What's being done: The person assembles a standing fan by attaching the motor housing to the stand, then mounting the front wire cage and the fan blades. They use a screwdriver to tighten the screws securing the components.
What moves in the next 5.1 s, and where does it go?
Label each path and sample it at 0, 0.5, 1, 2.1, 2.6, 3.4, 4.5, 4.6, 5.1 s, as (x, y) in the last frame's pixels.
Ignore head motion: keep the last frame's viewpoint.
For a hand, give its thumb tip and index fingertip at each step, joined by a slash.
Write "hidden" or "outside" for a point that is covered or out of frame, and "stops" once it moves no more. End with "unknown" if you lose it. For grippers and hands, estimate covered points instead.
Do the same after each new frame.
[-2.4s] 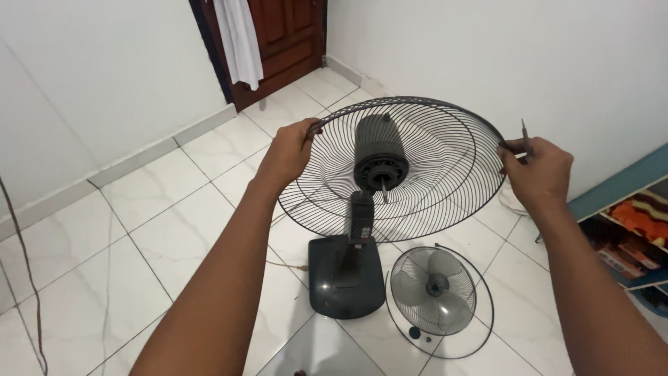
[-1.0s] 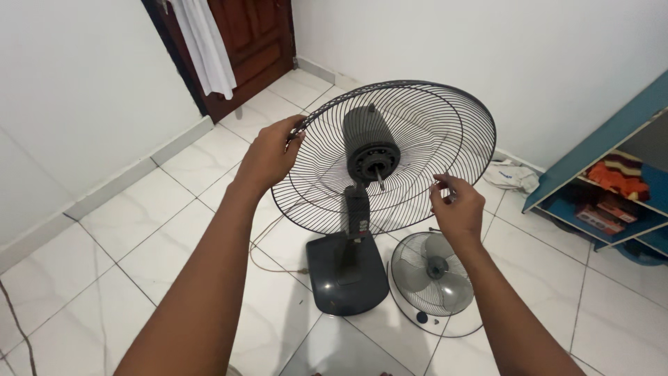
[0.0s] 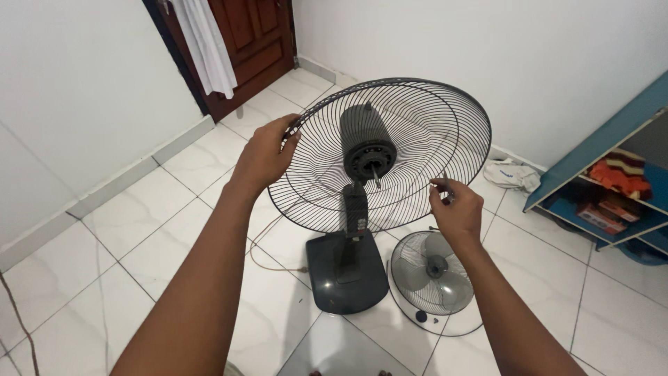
screwdriver: (448, 191) (502, 136) (508, 135) (376, 166) (382, 166) (496, 128) (496, 117) (492, 118) (491, 124)
left hand: (298, 133)/(298, 118) (305, 132)/(307, 116) (303, 130)/(307, 115) (318, 120)/(333, 100) (315, 122)/(340, 96) (285, 139)/(292, 127) (288, 147)/(295, 131) (288, 145)/(296, 130) (288, 151)/(293, 133)
right hand: (432, 190)/(433, 182) (483, 138)/(491, 129) (489, 138)/(493, 137) (347, 173)/(375, 166) (350, 175)/(376, 167) (478, 129)/(477, 120) (478, 120)/(479, 114) (476, 122)/(476, 114) (477, 130)/(476, 119)

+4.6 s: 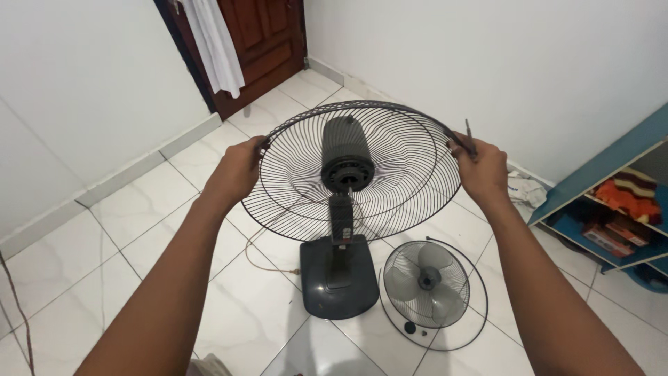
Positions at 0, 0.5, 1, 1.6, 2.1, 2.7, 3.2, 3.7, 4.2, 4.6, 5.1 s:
large black wire fan cage: (351, 172) (348, 174) (347, 176) (343, 173) (359, 177) (347, 176) (344, 186) (340, 181) (338, 185) (339, 189) (349, 187)
screwdriver: (471, 141) (469, 147) (466, 137) (448, 132) (390, 103) (450, 143) hidden hidden hidden hidden hidden
left hand: (257, 156)/(267, 140) (256, 162)/(263, 143) (252, 158)/(260, 146) (252, 148)/(264, 138) (359, 123)/(374, 105) (246, 158)/(253, 139) (321, 131)/(330, 113) (328, 127)/(333, 111) (289, 135)/(294, 120) (290, 139)/(306, 121) (269, 155)/(275, 142)
right hand: (453, 144)/(456, 135) (454, 152)/(454, 140) (454, 148)/(453, 141) (449, 143)/(444, 133) (415, 119)/(400, 107) (456, 156)/(450, 150) (401, 129)/(386, 111) (391, 130)/(374, 108) (406, 138)/(398, 118) (372, 130)/(364, 118) (441, 159)/(440, 143)

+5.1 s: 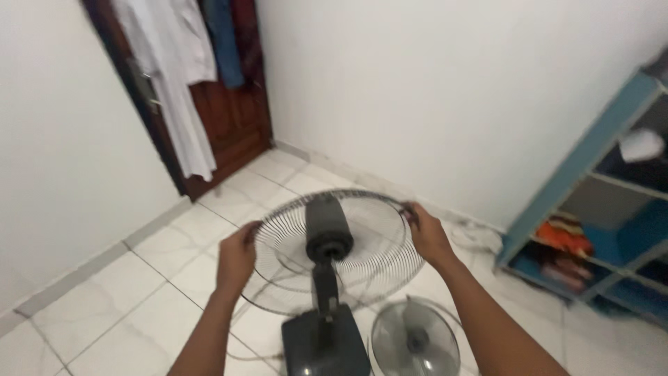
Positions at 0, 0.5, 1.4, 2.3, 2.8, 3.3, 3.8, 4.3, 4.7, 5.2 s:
large black wire fan cage: (330, 251) (325, 237) stops
translucent grey three-blade fan propeller: (416, 343) (416, 343) (416, 343) (427, 335) (422, 337) (430, 333) (431, 325) (376, 269) (322, 272) (335, 266)
screwdriver: hidden hidden hidden hidden hidden (495, 357) (524, 360) (483, 284) (425, 278) (436, 292)
left hand: (251, 232)/(255, 219) (278, 321)/(270, 309) outside (418, 333)/(412, 328) (425, 337)/(417, 328) (439, 343)/(422, 324) (443, 344)/(422, 312) (389, 291)/(362, 266) (331, 294)/(303, 271) (335, 287)/(310, 262)
right hand: (409, 214)/(404, 200) (484, 303)/(487, 284) outside (468, 350)/(468, 345) (464, 359)/(460, 357) (483, 357)/(477, 351) (498, 340)/(495, 338) (460, 281)/(454, 271) (402, 273)/(396, 265) (415, 287)/(416, 280)

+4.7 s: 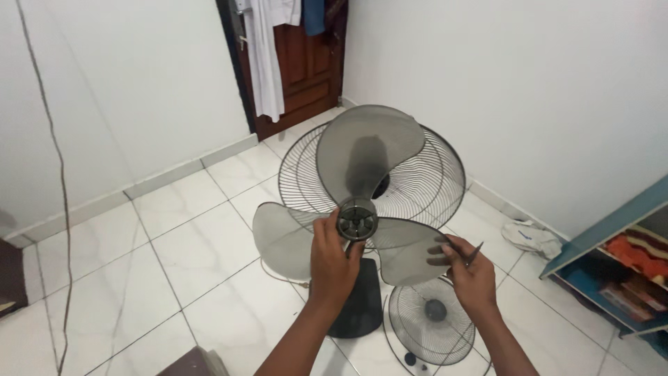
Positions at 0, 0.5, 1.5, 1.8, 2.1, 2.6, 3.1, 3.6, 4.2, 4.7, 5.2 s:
translucent grey three-blade fan propeller: (357, 220) (372, 222) (382, 213) (384, 210) (389, 206) (383, 207) (385, 207) (393, 205) (391, 185) (402, 160) (396, 166)
screwdriver: (470, 259) (477, 282) (462, 274) (461, 269) (459, 267) (458, 268) (460, 273) (461, 271) (464, 263) (463, 257) (463, 250)
left hand: (360, 242)/(337, 209) (366, 239)/(346, 206) (367, 235)/(350, 213) (368, 235)/(351, 213) (371, 235)/(354, 213) (369, 234)/(353, 212) (371, 239)/(354, 216) (374, 240)/(359, 217) (374, 230)/(359, 205) (377, 219)/(366, 201) (380, 222)/(366, 203)
right hand: (444, 247)/(440, 237) (453, 270)/(456, 264) (445, 255)/(450, 249) (445, 251)/(449, 245) (450, 248)/(455, 243) (444, 249)/(447, 243) (445, 254)/(448, 248) (446, 252)/(447, 248) (445, 246)/(448, 236) (443, 241)/(448, 230) (444, 239)/(443, 228)

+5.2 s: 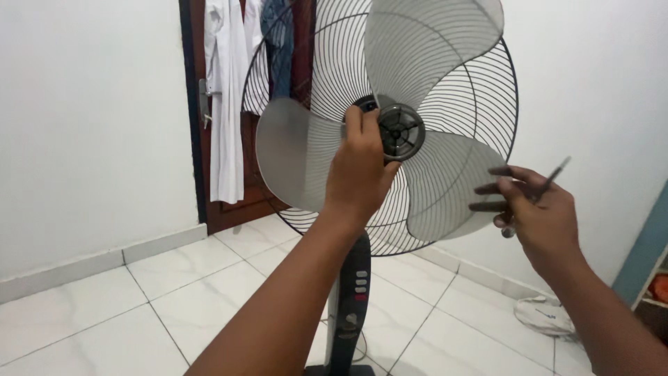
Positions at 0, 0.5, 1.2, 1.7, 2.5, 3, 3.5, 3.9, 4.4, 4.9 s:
translucent grey three-blade fan propeller: (399, 132) (394, 134) (394, 135) (393, 129) (391, 137) (391, 137) (388, 133) stops
screwdriver: (540, 192) (491, 171) (484, 159) (480, 152) (417, 221) (480, 160) (462, 204) (384, 260) (388, 250) (436, 217)
left hand: (398, 162)/(377, 112) (398, 169)/(376, 118) (393, 169)/(375, 123) (392, 162)/(373, 115) (365, 153)/(388, 103) (374, 154)/(396, 108) (369, 145)/(386, 111) (371, 144)/(375, 109) (373, 146)/(384, 108) (375, 148)/(385, 109)
right hand: (503, 181)/(492, 174) (478, 160)/(472, 148) (467, 156)/(452, 140) (468, 154)/(449, 136) (408, 223)/(402, 195) (480, 165)/(481, 126) (466, 205)/(451, 168) (389, 262)/(377, 227) (387, 259)/(378, 219) (431, 216)/(433, 167)

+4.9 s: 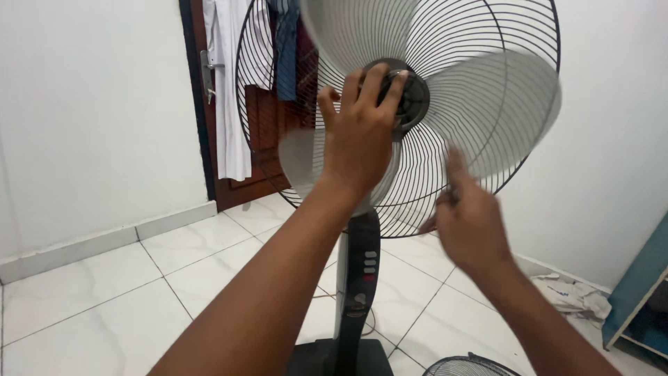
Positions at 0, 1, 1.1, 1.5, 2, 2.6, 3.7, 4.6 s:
screwdriver: (451, 195) (444, 187) (409, 217) (488, 150) (464, 173) (550, 85) (553, 149) (517, 118)
left hand: (386, 119)/(399, 75) (383, 122)/(392, 74) (384, 119)/(395, 72) (405, 118)/(404, 68) (401, 133)/(424, 70) (407, 138)/(431, 77) (396, 101)/(381, 109) (395, 98)/(385, 100)
right hand: (446, 194)/(451, 140) (436, 179)/(453, 132) (406, 216)/(415, 166) (447, 162)/(482, 126) (431, 177)/(430, 183) (491, 103)/(556, 43) (495, 159)/(512, 169) (465, 137)/(476, 130)

